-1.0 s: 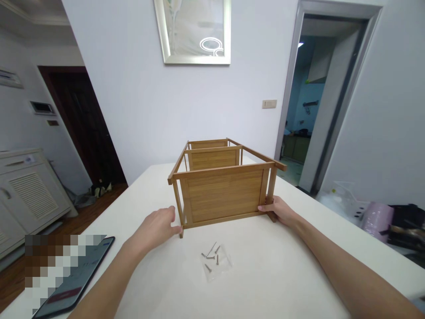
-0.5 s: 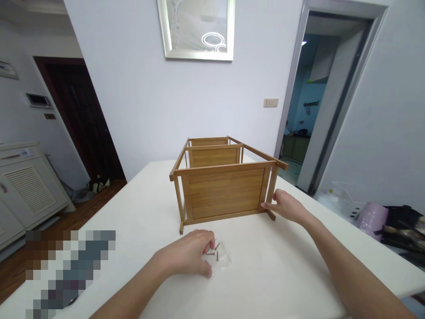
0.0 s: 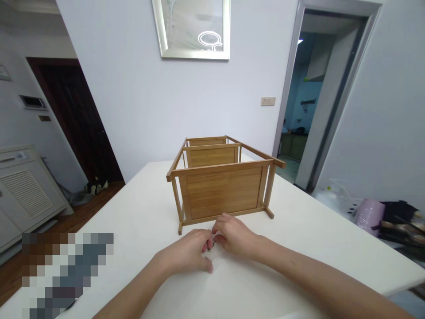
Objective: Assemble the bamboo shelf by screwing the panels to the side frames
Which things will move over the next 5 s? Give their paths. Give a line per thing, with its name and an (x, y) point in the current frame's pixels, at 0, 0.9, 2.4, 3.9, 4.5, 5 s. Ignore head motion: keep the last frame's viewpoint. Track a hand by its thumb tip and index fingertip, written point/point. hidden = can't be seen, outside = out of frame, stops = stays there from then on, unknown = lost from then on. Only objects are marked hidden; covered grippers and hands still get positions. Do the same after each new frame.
bamboo shelf: (220, 180) (220, 180) (204, 185) stops
left hand: (210, 270)/(209, 251) (209, 265)/(205, 253) (266, 169)/(262, 163) (266, 169)/(261, 171) stops
right hand: (220, 236)/(215, 239) (220, 244)/(216, 242) (271, 180)/(270, 180) (277, 163)/(274, 165) stops

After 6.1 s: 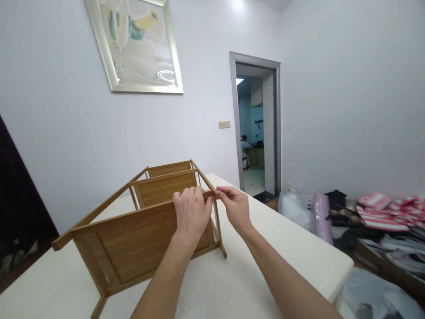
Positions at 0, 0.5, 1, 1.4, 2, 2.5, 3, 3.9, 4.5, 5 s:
left hand: (210, 194)/(204, 197) (211, 195)/(205, 198) (211, 194)/(206, 200) (210, 195)/(205, 198) (211, 195)/(206, 199) (212, 195)/(208, 198) (213, 195)/(208, 199) (214, 195)/(213, 194) (203, 197)/(217, 191) (202, 197)/(216, 191)
right hand: (217, 190)/(216, 188) (219, 190)/(216, 188) (219, 188)/(218, 195) (217, 182)/(220, 199) (222, 192)/(216, 190) (221, 189)/(216, 194) (218, 184)/(221, 197) (219, 185)/(221, 195) (224, 185)/(223, 192) (224, 187)/(221, 189)

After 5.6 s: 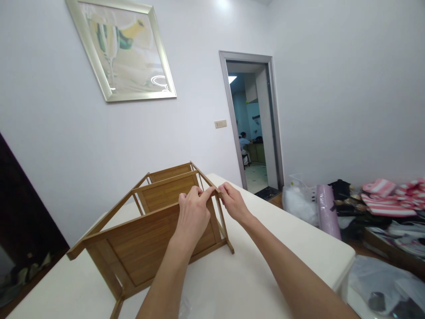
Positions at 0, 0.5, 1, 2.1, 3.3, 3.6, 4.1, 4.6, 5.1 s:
bamboo shelf: (158, 229) (158, 227) (158, 227) (163, 221) stops
metal screw: hidden hidden hidden hidden hidden hidden (167, 303) (167, 300) (198, 266)
small clear plastic bag: (184, 307) (184, 307) (184, 307) (184, 307) (180, 306) (179, 303) (179, 298) (178, 292) (177, 287)
small hex key: hidden hidden hidden (164, 302) (162, 305) (165, 296) (166, 293) (167, 291) (164, 287)
left hand: (198, 201)/(215, 188) (202, 198)/(209, 190) (201, 197)/(209, 190) (164, 259)/(180, 255) (159, 316)/(164, 312) (159, 312)/(165, 313) (161, 308)/(168, 312) (163, 308)/(170, 311) (160, 300)/(166, 300)

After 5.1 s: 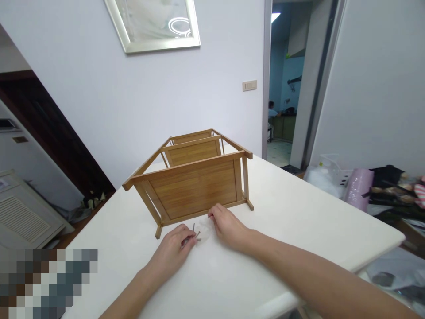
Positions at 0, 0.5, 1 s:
metal screw: (224, 219) (247, 203) hidden
left hand: (193, 237)/(197, 238) (160, 219)/(149, 217) (169, 225)/(162, 224)
right hand: (216, 218)/(208, 217) (251, 202)/(247, 204) (249, 190)/(248, 191)

